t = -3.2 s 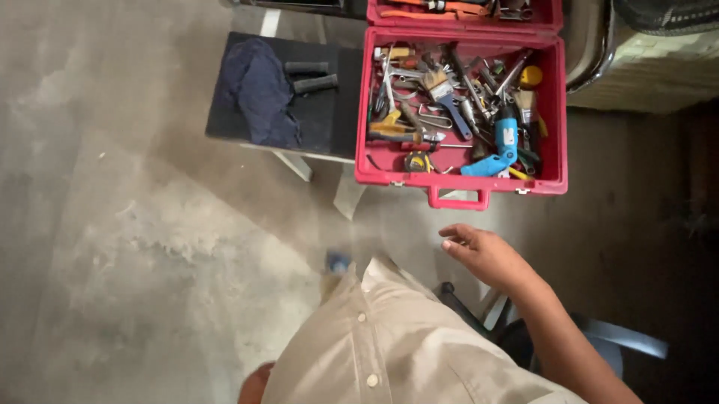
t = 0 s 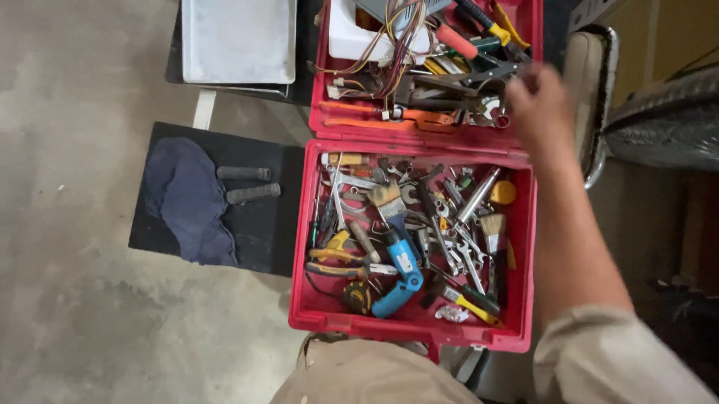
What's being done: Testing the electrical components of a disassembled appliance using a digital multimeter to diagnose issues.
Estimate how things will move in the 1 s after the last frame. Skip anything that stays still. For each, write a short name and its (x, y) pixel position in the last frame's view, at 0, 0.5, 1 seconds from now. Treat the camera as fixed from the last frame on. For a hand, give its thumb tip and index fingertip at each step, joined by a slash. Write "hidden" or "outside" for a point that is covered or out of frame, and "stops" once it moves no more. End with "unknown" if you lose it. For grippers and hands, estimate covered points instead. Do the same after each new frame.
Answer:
black and yellow handled pliers: (494, 27) (502, 39) (498, 234)
right hand: (515, 84)/(515, 78) (492, 53)/(508, 51) (488, 240)/(495, 244)

